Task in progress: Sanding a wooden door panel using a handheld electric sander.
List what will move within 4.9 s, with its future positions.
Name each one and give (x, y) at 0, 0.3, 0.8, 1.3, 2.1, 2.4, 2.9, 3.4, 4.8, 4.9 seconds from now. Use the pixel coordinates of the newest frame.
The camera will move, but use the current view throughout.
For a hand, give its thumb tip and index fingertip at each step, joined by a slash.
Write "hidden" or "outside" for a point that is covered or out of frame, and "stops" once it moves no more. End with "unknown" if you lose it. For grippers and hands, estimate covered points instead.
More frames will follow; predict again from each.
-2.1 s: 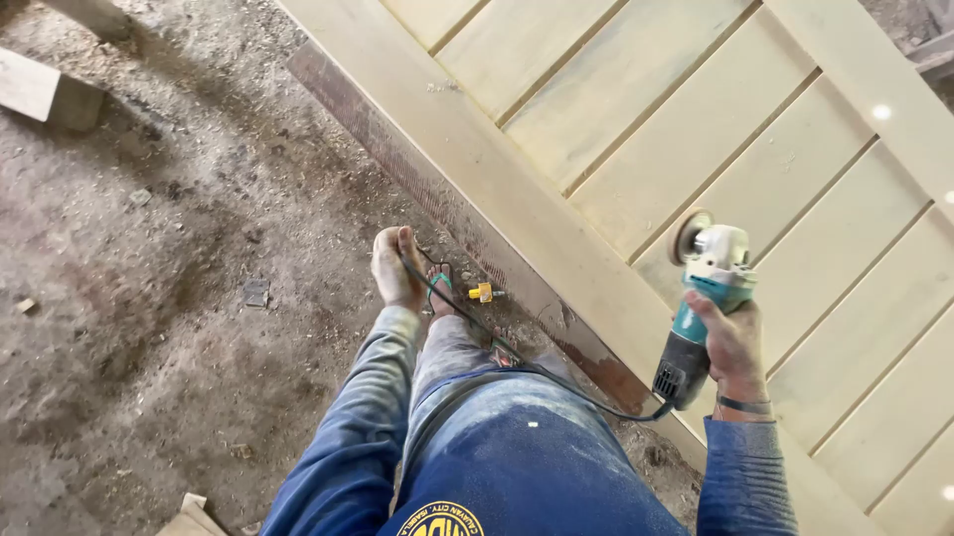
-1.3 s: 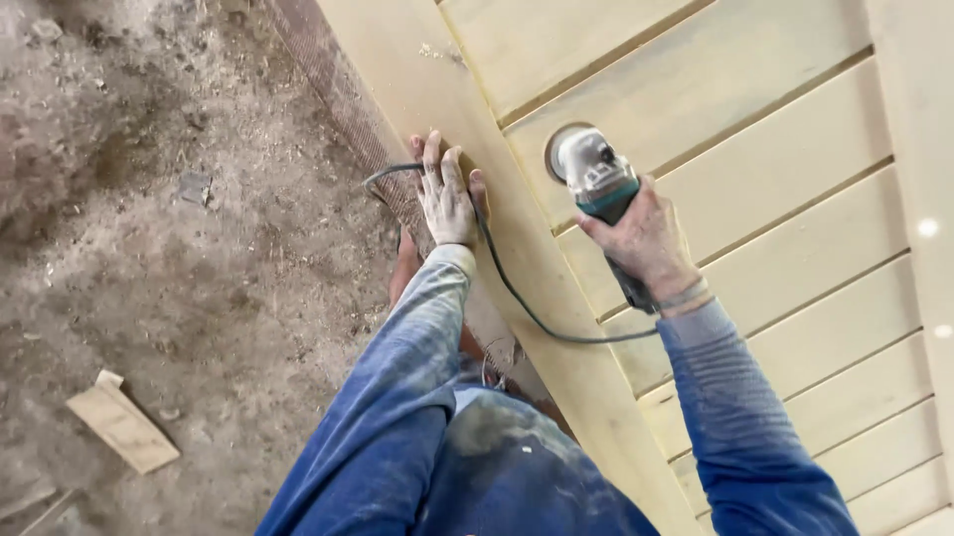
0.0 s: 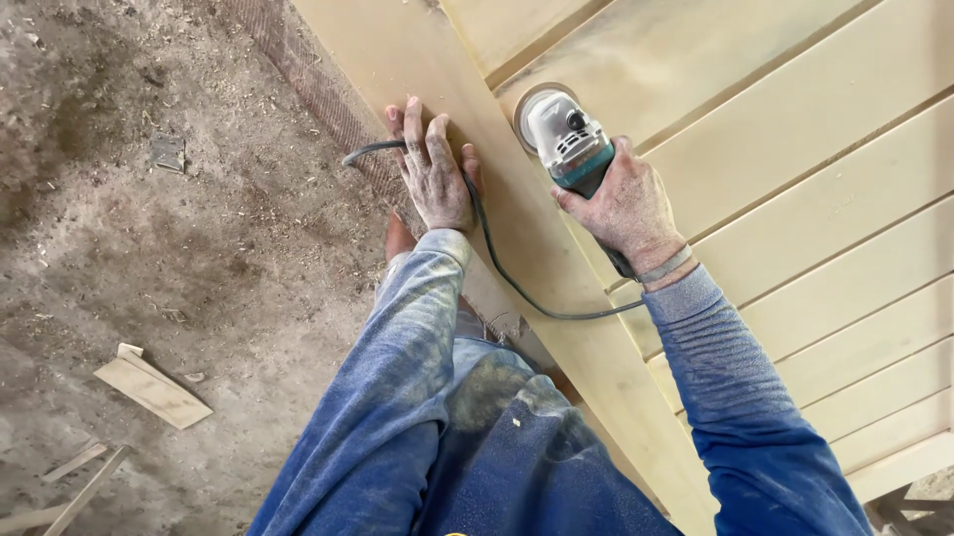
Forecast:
teal and silver corded electric sander: (578, 161) (595, 196) (621, 225) (740, 142) (713, 111) (625, 167) (709, 98) (773, 27) (651, 71) (601, 100)
right hand: (556, 192)/(605, 154) (573, 224)/(618, 188) (604, 254)/(647, 213) (709, 169)/(763, 143) (685, 137)/(741, 111) (611, 203)/(662, 161) (679, 131)/(740, 97) (737, 40)/(810, 10) (628, 104)/(682, 70) (593, 140)/(645, 93)

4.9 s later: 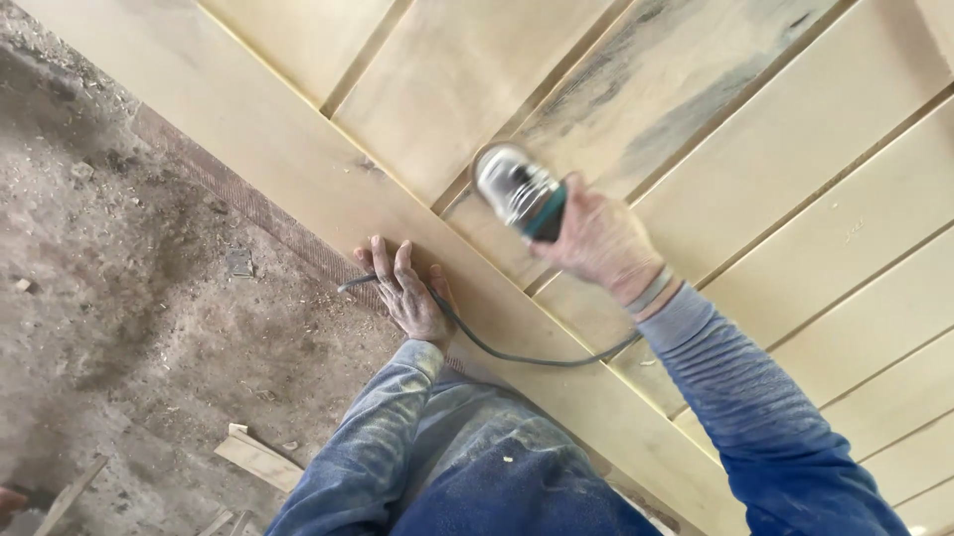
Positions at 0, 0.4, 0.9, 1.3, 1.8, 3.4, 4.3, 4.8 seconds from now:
teal and silver corded electric sander: (534, 204) (570, 168) outside outside (852, 20) (806, 21) (613, 106) (823, 59)
left hand: (430, 267)/(405, 241) (443, 289)/(412, 253) (472, 289)/(452, 251) (480, 288)/(469, 242) (480, 287)/(467, 242) (481, 294)/(454, 245) stops
right hand: (533, 242)/(576, 187) (572, 216)/(613, 150) (706, 27)/outside outside (817, 24)/outside outside (610, 150)/(659, 88) (800, 23)/(835, 24)

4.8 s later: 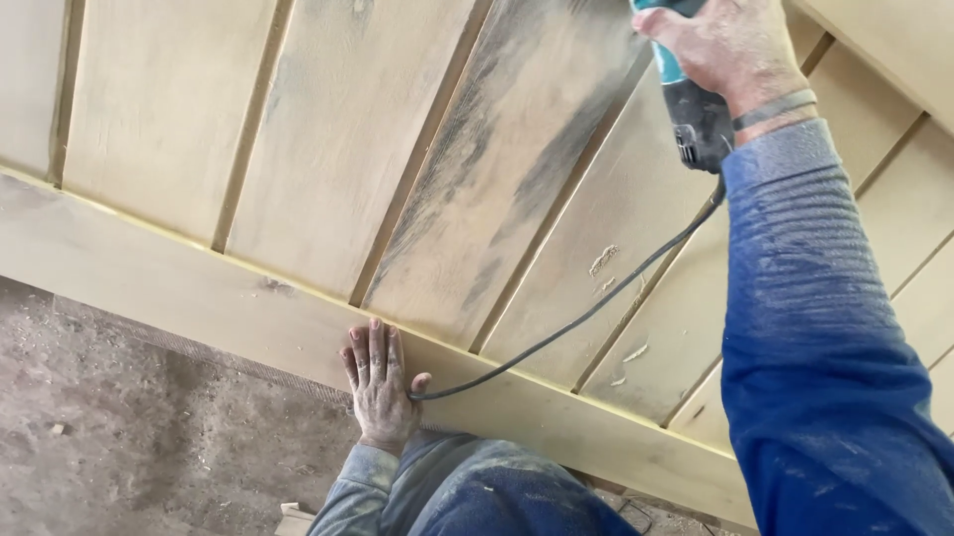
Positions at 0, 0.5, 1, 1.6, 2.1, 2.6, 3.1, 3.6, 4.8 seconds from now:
teal and silver corded electric sander: (678, 57) (613, 165) (485, 304) (637, 109) (725, 369) (591, 366) (539, 362) (573, 378) (727, 246)
left hand: (426, 373)/(389, 327) (411, 395)/(372, 338) (407, 396)/(363, 340) (455, 370)/(419, 318) (432, 402)/(387, 349) (431, 368)/(382, 354) (434, 363)/(385, 356) (432, 364)/(390, 355) (464, 364)/(423, 326)
right hand: (640, 32)/(680, 17) (582, 206)/(626, 154) (504, 337)/(522, 275) (604, 135)/(637, 91) (697, 385)/(716, 339) (582, 397)/(609, 343) (535, 391)/(556, 343) (574, 408)/(594, 362) (702, 274)/(740, 231)

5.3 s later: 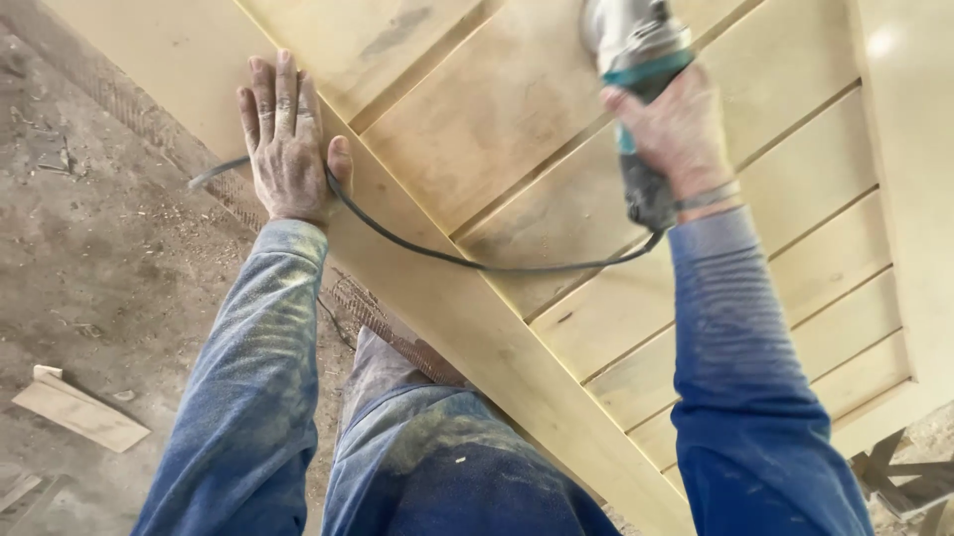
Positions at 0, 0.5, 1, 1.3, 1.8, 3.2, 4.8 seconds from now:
teal and silver corded electric sander: (645, 74) (481, 204) (647, 100) (474, 169) (665, 33) (434, 145) hidden
left hand: (336, 125)/(300, 63) (331, 126)/(297, 63) (338, 127)/(298, 64) (334, 131)/(295, 64) (333, 124)/(297, 63) (323, 130)/(279, 63) (337, 122)/(291, 60)
right hand: (608, 95)/(661, 62) (482, 242)/(523, 191) (604, 121)/(660, 93) (474, 206)/(520, 149) (625, 55)/(685, 22) (438, 191)/(478, 130) unknown

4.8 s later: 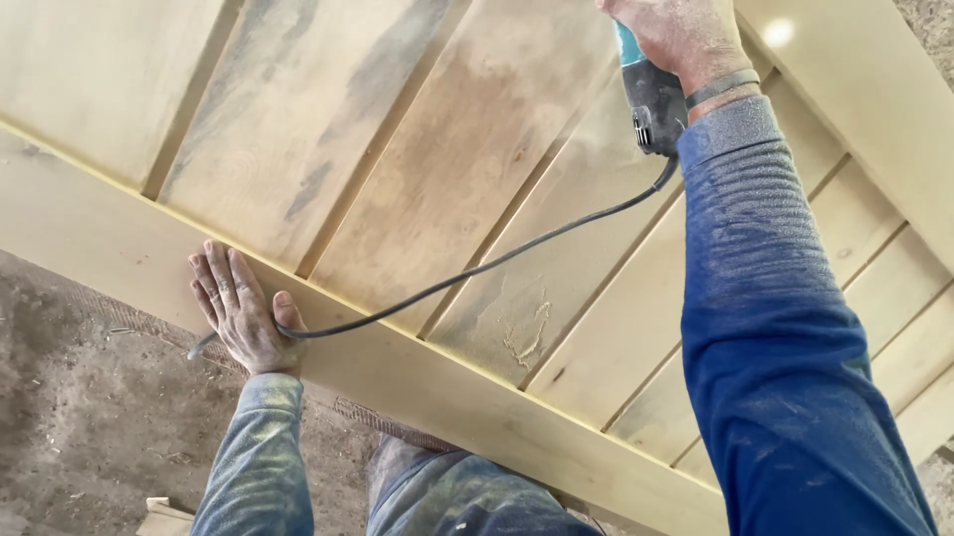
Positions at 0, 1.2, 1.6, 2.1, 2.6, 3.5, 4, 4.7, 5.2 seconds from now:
teal and silver corded electric sander: hidden (575, 126) (623, 54) (482, 139) (616, 40) (437, 189) (631, 89) (522, 232) (512, 355)
left hand: (275, 288)/(229, 246) (343, 295)/(331, 243) (341, 298)/(331, 243) (337, 298)/(318, 245) (335, 297)/(318, 245) (325, 298)/(292, 241) (332, 297)/(311, 241) (325, 299)/(306, 241) (354, 333)/(316, 285)

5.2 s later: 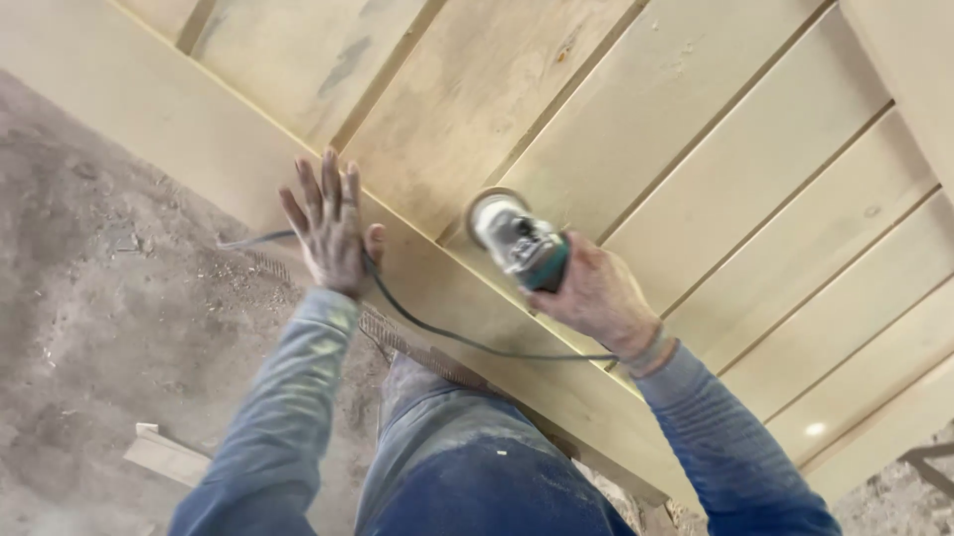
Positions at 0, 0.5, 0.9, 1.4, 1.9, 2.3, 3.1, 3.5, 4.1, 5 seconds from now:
teal and silver corded electric sander: (534, 253) (544, 257) (495, 231) (512, 258) (578, 313) (611, 297) (595, 270) (586, 255) (681, 102) (508, 249)
left hand: (375, 219)/(343, 162) (407, 261)/(354, 231) (413, 252)/(355, 224) (417, 255)/(363, 228) (414, 252)/(360, 226) (404, 255)/(353, 222) (416, 253)/(358, 227) (402, 252)/(343, 218) (404, 251)/(349, 218) (408, 255)/(354, 219)
right hand: (525, 301)/(552, 250) (531, 288)/(571, 241) (487, 264)/(521, 213) (507, 291)/(536, 246) (573, 343)/(598, 303) (604, 328)/(633, 286) unknown

